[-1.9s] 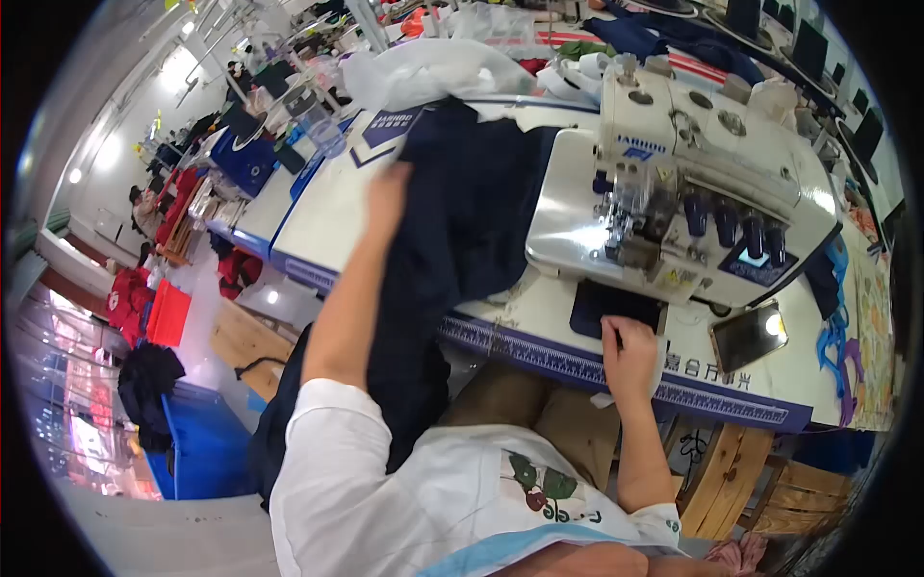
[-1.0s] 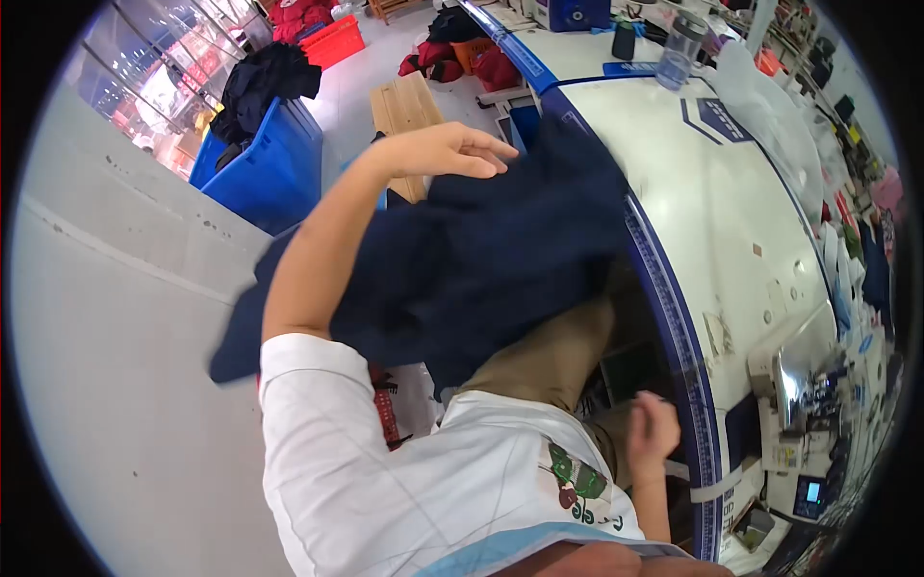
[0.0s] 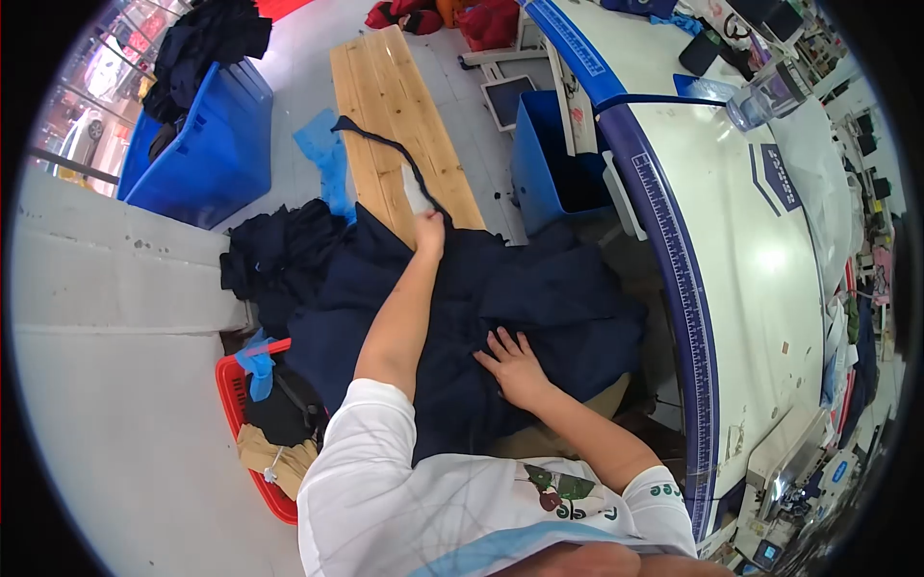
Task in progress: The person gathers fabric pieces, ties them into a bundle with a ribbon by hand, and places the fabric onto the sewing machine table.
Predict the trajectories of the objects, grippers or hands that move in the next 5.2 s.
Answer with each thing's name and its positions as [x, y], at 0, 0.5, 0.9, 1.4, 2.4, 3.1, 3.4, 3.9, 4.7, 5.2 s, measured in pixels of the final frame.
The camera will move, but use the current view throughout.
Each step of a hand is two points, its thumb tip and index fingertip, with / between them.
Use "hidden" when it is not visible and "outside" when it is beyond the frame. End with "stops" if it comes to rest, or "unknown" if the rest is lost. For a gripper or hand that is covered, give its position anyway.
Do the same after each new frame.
bundle of sewn navy fabric pieces: [469, 325] [469, 325] [464, 306] [463, 303] [467, 296] [463, 289] [459, 291] [461, 293] [482, 345] [472, 322]
dark navy fabric ribbon: [404, 156] [495, 457] [469, 402] [466, 334] [480, 293] [471, 280] [467, 274] [485, 271] [593, 522] [513, 426]
left hand: [442, 209]/[442, 217] [495, 388]/[491, 377] [466, 309]/[455, 318] [466, 275]/[455, 284] [457, 253]/[450, 263] unknown
right hand: [501, 383]/[478, 352] [491, 365]/[483, 351] [497, 470]/[499, 458] [481, 442]/[485, 430] [477, 423]/[474, 413] [480, 401]/[475, 402] [477, 395]/[473, 397] [469, 401]/[466, 405] [553, 503]/[559, 508] [568, 537]/[579, 534]

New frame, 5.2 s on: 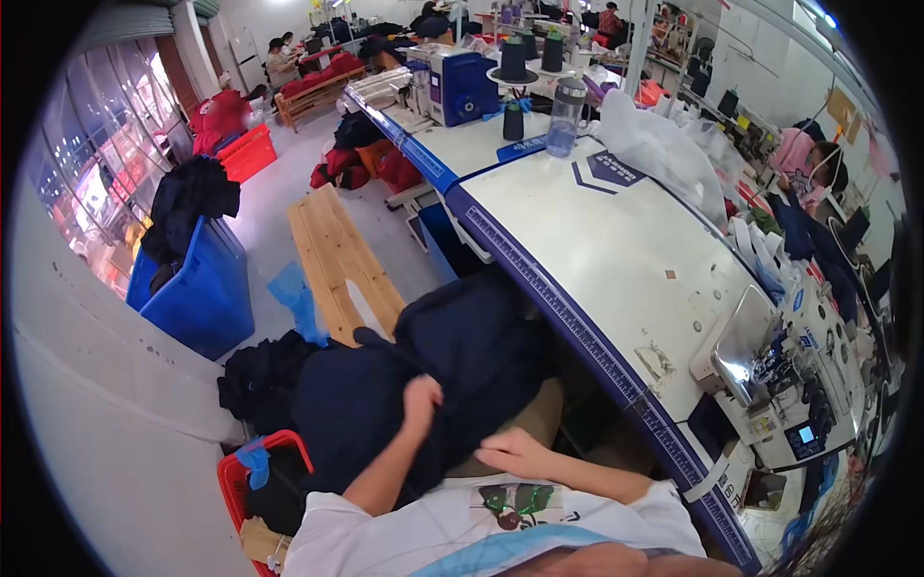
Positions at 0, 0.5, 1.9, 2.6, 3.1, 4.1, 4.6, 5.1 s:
dark navy fabric ribbon: [397, 358] [434, 380] [420, 395] [426, 395] [414, 386] [420, 369] [447, 418] [450, 413]
left hand: [438, 389]/[436, 397] [445, 414]/[442, 421] [440, 399]/[442, 411] [435, 398]/[434, 394] [429, 386]/[438, 394] [365, 339]/[373, 350] [385, 323]/[395, 320] [409, 308]/[406, 325]
right hand: [477, 453]/[496, 459] [473, 331]/[480, 341] [442, 441]/[455, 433] [450, 403]/[449, 400] [466, 412]/[473, 413] [437, 386]/[431, 376] [467, 439]/[462, 433] [466, 438]/[456, 427]

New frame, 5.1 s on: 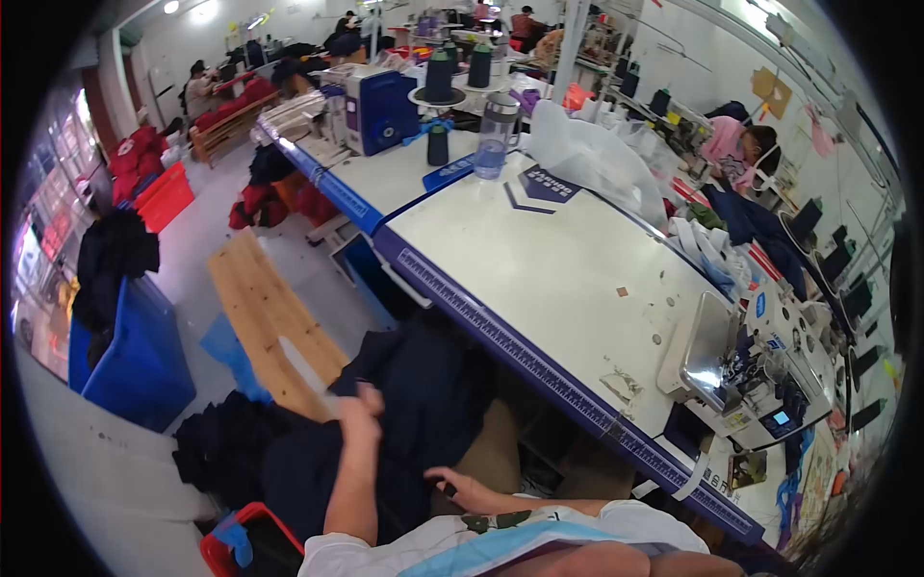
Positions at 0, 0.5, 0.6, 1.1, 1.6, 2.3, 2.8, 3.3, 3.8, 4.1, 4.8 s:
bundle of sewn navy fabric pieces: [378, 426] [368, 434] [368, 432] [378, 440] [368, 444] [355, 449] [355, 449] [355, 449] [355, 449] [355, 449] [366, 446]
dark navy fabric ribbon: [426, 479] [458, 473] [456, 472] [425, 457] [365, 449] [396, 461] [391, 443] [388, 447] [383, 454] [389, 466] [412, 472]
left hand: [357, 379]/[358, 398] [420, 477]/[419, 469] [422, 471]/[417, 470] [392, 450]/[387, 454] [407, 454]/[404, 451] [397, 471]/[394, 457] [391, 467]/[387, 453] [384, 451]/[385, 442] [384, 460]/[382, 464] [386, 496]/[383, 499] [376, 457]/[353, 437]
right hand: [446, 496]/[434, 488] [448, 470]/[443, 477] [448, 465]/[441, 472] [464, 457]/[457, 458] [351, 459]/[338, 446] [405, 471]/[412, 480] [400, 432]/[396, 431] [398, 443]/[390, 438] [398, 444]/[396, 440] [408, 445]/[408, 439] [450, 484]/[448, 477]

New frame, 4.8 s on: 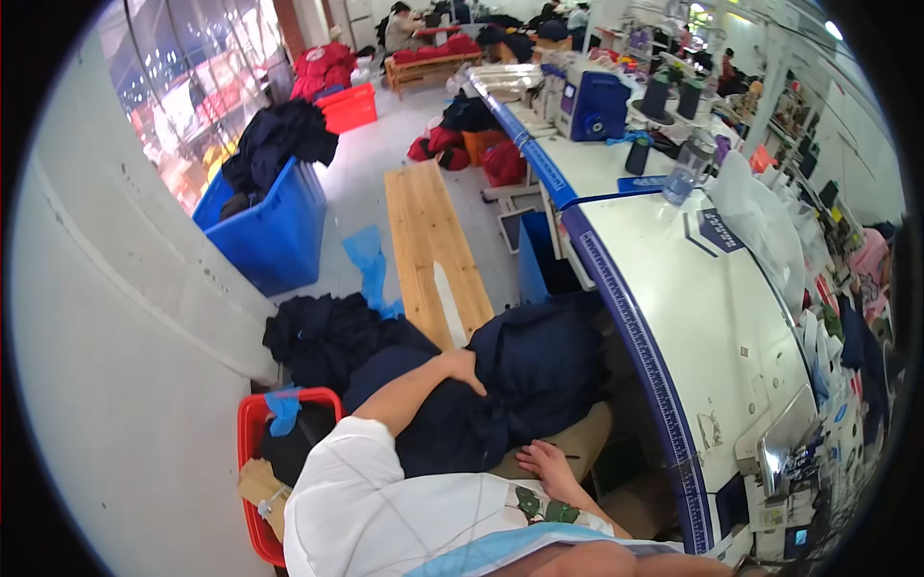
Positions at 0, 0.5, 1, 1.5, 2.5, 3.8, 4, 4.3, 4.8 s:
bundle of sewn navy fabric pieces: [476, 382] [492, 361] [778, 258] [670, 161] [401, 126] stops
bundle of navy cut fabric panels: [329, 336] [329, 336] [329, 336] [329, 336] [329, 336] [329, 336] [329, 336] [312, 324] [316, 315]
left hand: [481, 395]/[466, 371] [480, 418]/[465, 379] unknown
right hand: [532, 446]/[530, 442] [516, 479]/[569, 415] [742, 440]/[778, 419] [730, 182]/[738, 167] [488, 347]/[485, 334] [393, 336]/[387, 316] [392, 334]/[388, 320] [396, 334]/[391, 325] [396, 334]/[393, 327]

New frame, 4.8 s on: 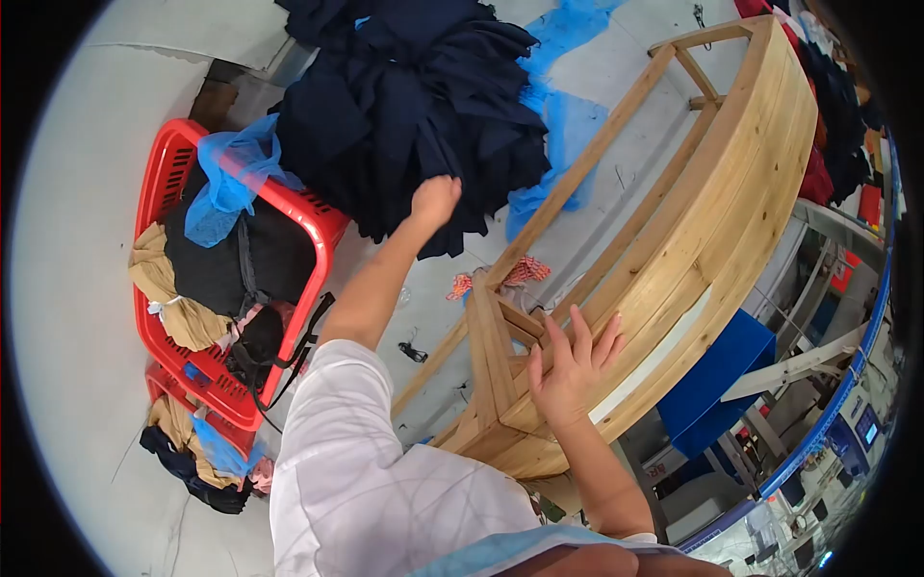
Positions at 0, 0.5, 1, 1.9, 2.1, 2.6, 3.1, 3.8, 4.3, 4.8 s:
bundle of navy cut fabric panels: [411, 108] [425, 153] [432, 153] [483, 182] [504, 216] [554, 315] [606, 435] [557, 469] [558, 455] [558, 455]
light blue ribbon: [361, 23] [416, 91] [420, 94] [475, 93] [483, 88] [665, 414] [653, 342] [614, 218] stops
left hand: [459, 189]/[450, 199] [436, 341]/[426, 338] [423, 138]/[409, 140] [465, 183]/[458, 186] [510, 338]/[494, 342] [559, 574]/outside [542, 539]/[536, 537] outside outside outside
right hand: [541, 348]/[553, 323] [542, 350]/[554, 325] [543, 348]/[556, 322] [553, 359]/[571, 339] [549, 369]/[572, 344] [525, 507]/[530, 496] outside [580, 564]/[609, 565] [521, 565]/[548, 569] outside

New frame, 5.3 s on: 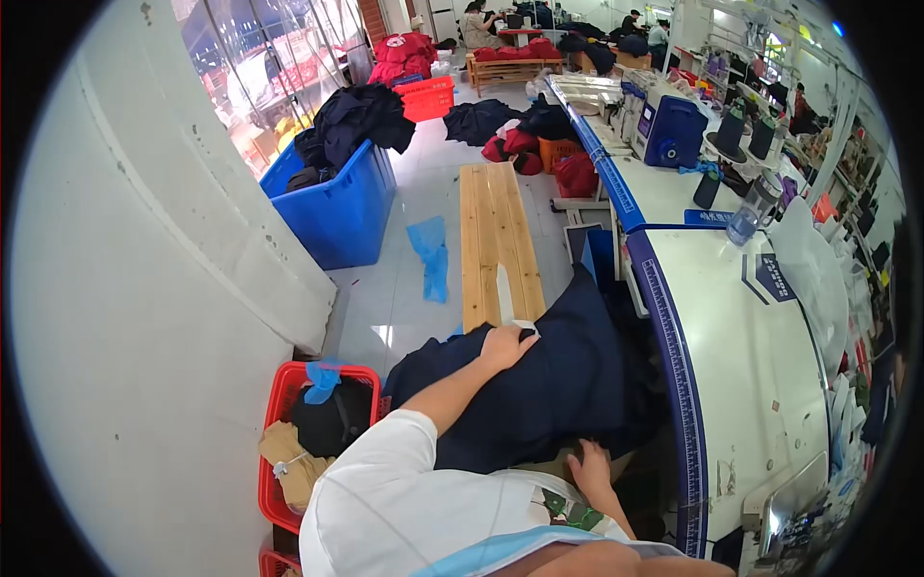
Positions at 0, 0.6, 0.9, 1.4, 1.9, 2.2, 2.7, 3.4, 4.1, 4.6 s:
navy fabric panel with white label: [527, 382] [527, 385] [536, 385] [536, 385] [536, 385] [536, 385] [536, 385] [536, 385] [527, 391] [522, 401]
left hand: [535, 337]/[522, 333] [522, 350]/[513, 338] [562, 339]/[570, 331] outside outside outside [537, 372]/[532, 345] [509, 314]/[508, 320] [525, 328]/[514, 336] [509, 343]/[507, 348]
right hand: [569, 458]/[583, 441] [578, 440]/[581, 442] [617, 487]/[619, 483] [607, 512]/[611, 505] [603, 526]/[607, 519] [598, 519]/[601, 513] [580, 491]/[582, 485] [536, 457]/[535, 449] [543, 447]/[554, 439] [554, 449]/[556, 450]

